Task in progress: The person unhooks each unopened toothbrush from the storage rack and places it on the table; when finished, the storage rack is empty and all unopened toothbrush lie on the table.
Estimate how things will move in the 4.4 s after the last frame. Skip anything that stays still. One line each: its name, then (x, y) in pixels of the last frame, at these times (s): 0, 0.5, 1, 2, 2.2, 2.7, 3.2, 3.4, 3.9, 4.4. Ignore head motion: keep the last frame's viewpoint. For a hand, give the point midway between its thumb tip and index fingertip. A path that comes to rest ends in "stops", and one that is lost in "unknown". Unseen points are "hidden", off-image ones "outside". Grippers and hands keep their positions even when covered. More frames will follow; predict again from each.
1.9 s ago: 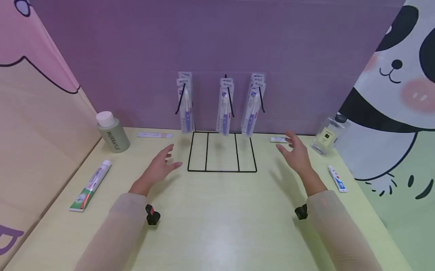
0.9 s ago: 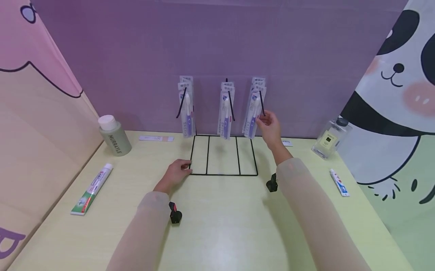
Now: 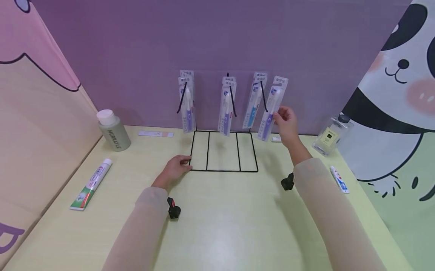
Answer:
packaged purple toothbrush: (272, 109) (283, 141) (276, 167) (272, 171) stops
packaged blue toothbrush: (254, 102) (254, 102) (254, 102) (254, 102) (254, 102) (254, 102) (254, 103) (252, 103) (256, 104) (264, 107)
right hand: (267, 112) (279, 136) (271, 159) (264, 144) (261, 121) (256, 100) (252, 102) (250, 103) (251, 103) (260, 103)

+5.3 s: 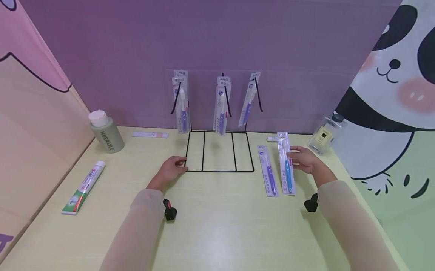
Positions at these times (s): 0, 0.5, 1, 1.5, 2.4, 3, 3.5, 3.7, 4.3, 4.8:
packaged blue toothbrush: (286, 163) (282, 171) (279, 171) (277, 175) stops
packaged purple toothbrush: (249, 99) (249, 99) (249, 99) (249, 99) (249, 100) (250, 99) (250, 101) (253, 101) (276, 116) (295, 161)
right hand: (278, 151) (274, 159) (273, 159) (264, 125) (245, 99) (245, 102) (246, 101) (249, 100) (274, 111) (289, 152)

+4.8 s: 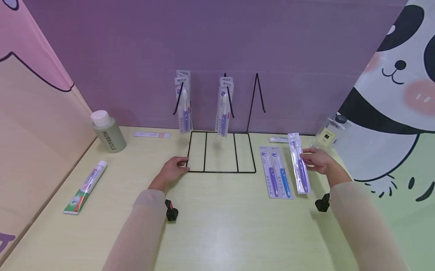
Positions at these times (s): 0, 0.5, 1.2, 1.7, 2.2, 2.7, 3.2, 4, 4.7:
packaged purple toothbrush: (299, 163) (295, 172) (293, 166) stops
packaged purple toothbrush: (224, 109) (224, 109) (224, 109) (224, 109) (224, 109) (225, 109) (226, 110) (241, 142) (250, 197)
right hand: (291, 153) (286, 162) (273, 141) (243, 130) (227, 119) (222, 113) (223, 114) (238, 140) (245, 186)

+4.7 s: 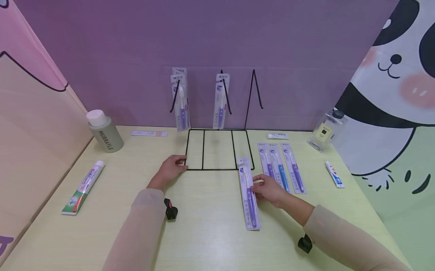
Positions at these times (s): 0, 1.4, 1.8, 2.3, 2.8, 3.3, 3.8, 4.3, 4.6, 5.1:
packaged purple toothbrush: (249, 194) (252, 211) stops
packaged purple toothbrush: (221, 102) (221, 102) (220, 101) (222, 102) (225, 104) (227, 119) (226, 152) (225, 198) (227, 206) (227, 208)
right hand: (244, 183) (224, 116) (219, 105) (219, 104) (222, 107) (224, 120) (224, 146) (221, 184) (222, 191) (223, 193)

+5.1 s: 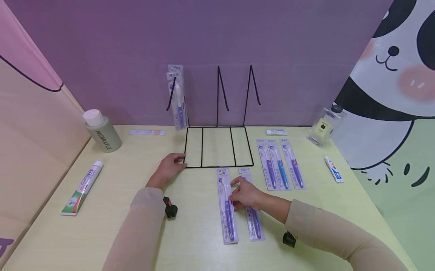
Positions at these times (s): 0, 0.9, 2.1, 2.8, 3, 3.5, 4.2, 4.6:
packaged purple toothbrush: (175, 102) (175, 102) (175, 102) (176, 102) (176, 102) (183, 102) (194, 143) (197, 195)
left hand: (181, 159) (181, 159) (175, 147) (167, 111) (169, 111) (176, 111) (186, 145) (191, 189)
right hand: (223, 190) (239, 152) (240, 156) stops

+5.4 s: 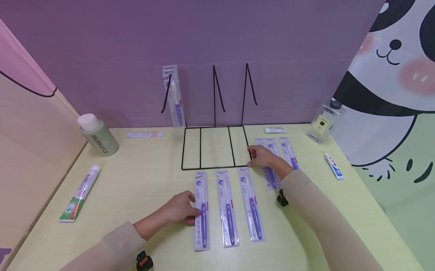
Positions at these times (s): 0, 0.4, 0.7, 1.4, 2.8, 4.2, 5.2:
packaged purple toothbrush: (173, 98) (173, 98) (173, 98) (172, 100) (187, 125) (168, 166) (170, 167)
left hand: (193, 206) (189, 178) (174, 136) (163, 114) (175, 131) (160, 163) (166, 132)

